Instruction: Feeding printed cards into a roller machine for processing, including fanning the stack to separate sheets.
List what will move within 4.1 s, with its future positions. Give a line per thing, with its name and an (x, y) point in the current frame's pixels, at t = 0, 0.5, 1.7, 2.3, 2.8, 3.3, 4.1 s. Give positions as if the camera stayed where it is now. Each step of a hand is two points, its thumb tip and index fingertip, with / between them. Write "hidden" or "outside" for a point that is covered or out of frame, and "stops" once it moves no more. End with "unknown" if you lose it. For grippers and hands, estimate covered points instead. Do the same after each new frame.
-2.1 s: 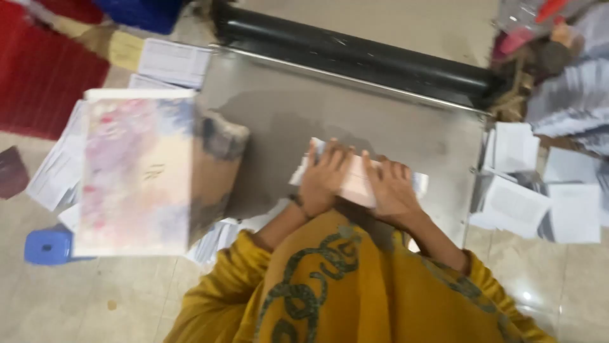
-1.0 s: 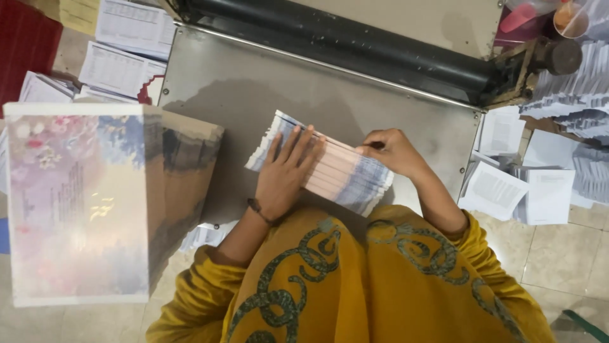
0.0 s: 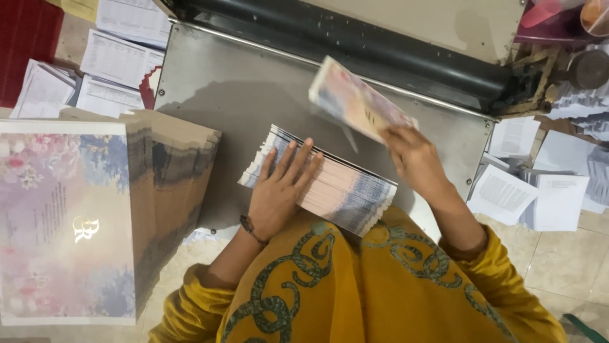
floral printed card: (362, 100) (374, 85) (374, 85) hidden hidden hidden hidden
floral printed card: hidden hidden (319, 138) (364, 123) (372, 84) (372, 84) hidden
floral printed card: hidden hidden hidden hidden (320, 146) (364, 121) (378, 73)
right hand: (387, 145)/(381, 138) (367, 123)/(371, 113) (339, 162)/(338, 160) (373, 168)/(368, 150) (339, 169)/(335, 156) (371, 160)/(366, 148) (388, 142)/(380, 129)

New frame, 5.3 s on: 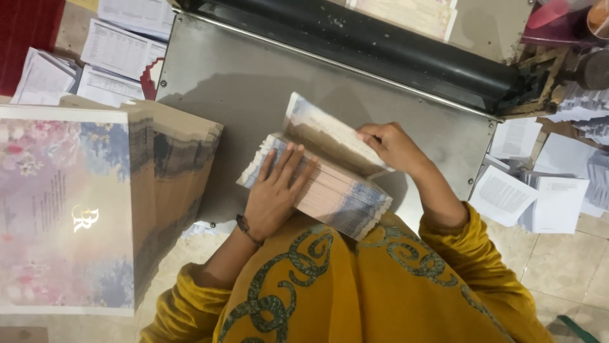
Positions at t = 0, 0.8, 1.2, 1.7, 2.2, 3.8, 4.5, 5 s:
stack of printed cards: (316, 189) (312, 197) (314, 194) (313, 187) (316, 187) (317, 184) (318, 181) (320, 172)
floral printed card: (333, 138) (318, 152) (329, 148) (323, 143) (355, 104) outside hidden hidden
left hand: (304, 184)/(318, 160) (294, 202)/(309, 180) (315, 221)/(306, 179) (298, 193)/(310, 170) (308, 201)/(315, 168) (297, 198)/(309, 175) (298, 187)/(314, 169) unknown
right hand: (359, 134)/(352, 138) (339, 171)/(334, 175) (356, 169)/(340, 168) (343, 165)/(341, 170) (391, 132)/(377, 117) (386, 111)/(387, 110) (451, 30)/(451, 29) outside

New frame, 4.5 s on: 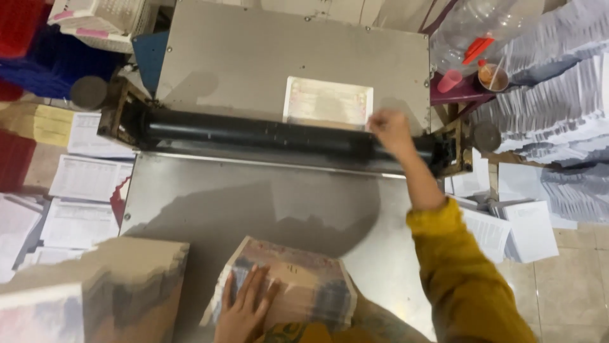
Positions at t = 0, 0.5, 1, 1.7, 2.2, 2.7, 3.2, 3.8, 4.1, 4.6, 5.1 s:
stack of printed cards: (284, 288) (286, 274) (288, 263) (298, 305) stops
small bundle of printed cards: (328, 103) (328, 103) (328, 98) (349, 187) (317, 207) (326, 220) (332, 221) stops
right hand: (368, 125)/(367, 125) (338, 95)/(346, 82) (330, 85)/(346, 76) (375, 185)/(358, 192) (336, 223)/(333, 217) (334, 232)/(331, 225) (359, 225)/(362, 190) (339, 234)/(344, 219) (337, 234)/(339, 221) (352, 225)/(338, 222) (393, 256)/(358, 225)

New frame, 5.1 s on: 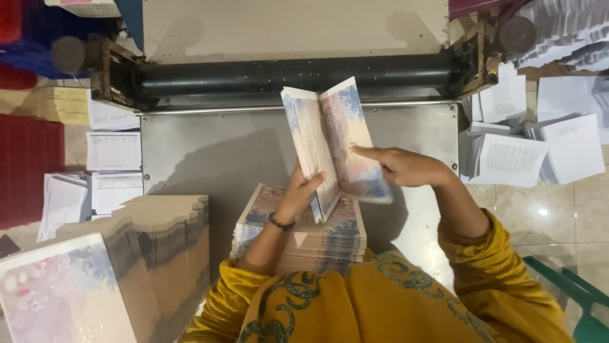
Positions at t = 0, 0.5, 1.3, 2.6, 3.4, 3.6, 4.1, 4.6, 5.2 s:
stack of printed cards: (302, 232) (302, 232) (295, 228) (299, 216) stops
small bundle of printed cards: (328, 148) (308, 154) (357, 136) (389, 207) stops
floral printed card: hidden hidden hidden hidden (305, 147) (290, 130) (290, 130) (290, 130) hidden
floral printed card: hidden hidden hidden hidden hidden hidden (310, 134) (321, 115) (321, 115)
left hand: (326, 169)/(319, 150) (321, 164)/(316, 148) (307, 252)/(322, 197) (274, 227)/(289, 202) (273, 226)/(287, 202) (274, 226)/(288, 201) (286, 229)/(289, 200) (294, 238)/(287, 201) (297, 236)/(289, 202)
right hand: (389, 175)/(352, 148) (410, 148)/(406, 142) (376, 139)/(379, 129) (317, 200)/(319, 200) (346, 158)/(344, 148) (325, 153)/(326, 142) (352, 164)/(345, 158) (324, 157)/(322, 148) (346, 176)/(343, 172)

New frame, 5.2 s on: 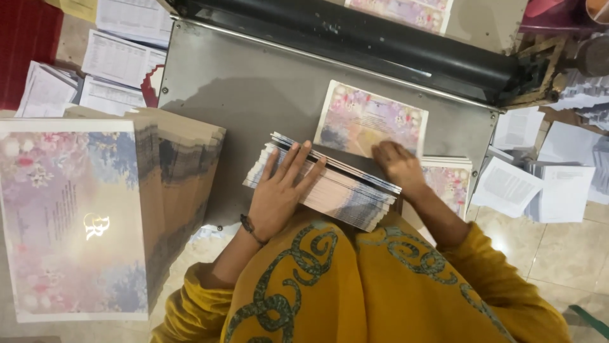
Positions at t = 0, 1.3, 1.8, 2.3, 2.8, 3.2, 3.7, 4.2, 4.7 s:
floral printed card: (372, 122) (403, 12) hidden hidden hidden hidden hidden hidden hidden
floral printed card: hidden (383, 85) (387, 67) (387, 67) hidden hidden hidden hidden hidden
floral printed card: hidden hidden (356, 109) (378, 84) (383, 68) (383, 68) hidden hidden hidden
floral printed card: hidden hidden hidden hidden (358, 116) (371, 105) (384, 76) (384, 76) hidden
floral printed card: hidden hidden hidden hidden hidden hidden (332, 145) (370, 107) (380, 77)
left hand: (319, 199)/(325, 161) (305, 184)/(323, 163) (312, 191)/(323, 163) (310, 191)/(322, 162) (305, 185)/(318, 166) (307, 189)/(318, 165) (306, 184)/(319, 165) (316, 200)/(316, 165) (311, 188)/(319, 164)
right hand: (378, 154)/(375, 149) (377, 116)/(382, 111) (393, 130)/(384, 122) (383, 116)/(383, 110) (392, 137)/(384, 130) (377, 138)/(374, 132) (357, 158)/(355, 157) (373, 139)/(370, 134) (352, 157)/(347, 152)

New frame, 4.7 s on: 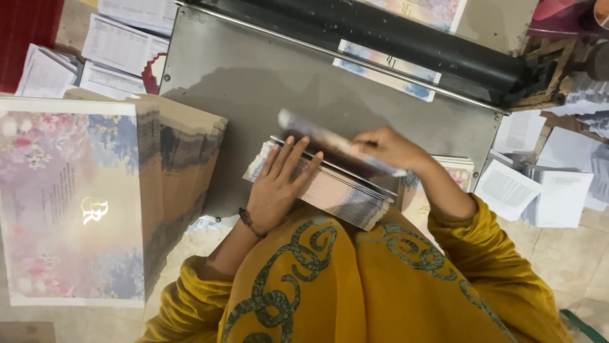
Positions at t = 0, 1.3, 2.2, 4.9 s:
stack of printed cards: (321, 185) (320, 184) (322, 179) (318, 166)
floral printed card: (335, 143) (388, 61) hidden hidden
floral printed card: hidden (364, 92) (386, 66) hidden
left hand: (313, 181)/(322, 156) (310, 182)/(313, 159) (305, 180)/(315, 161) (310, 188)/(304, 171)
right hand: (356, 150)/(351, 146) (388, 127)/(386, 120) (338, 170)/(336, 162) outside

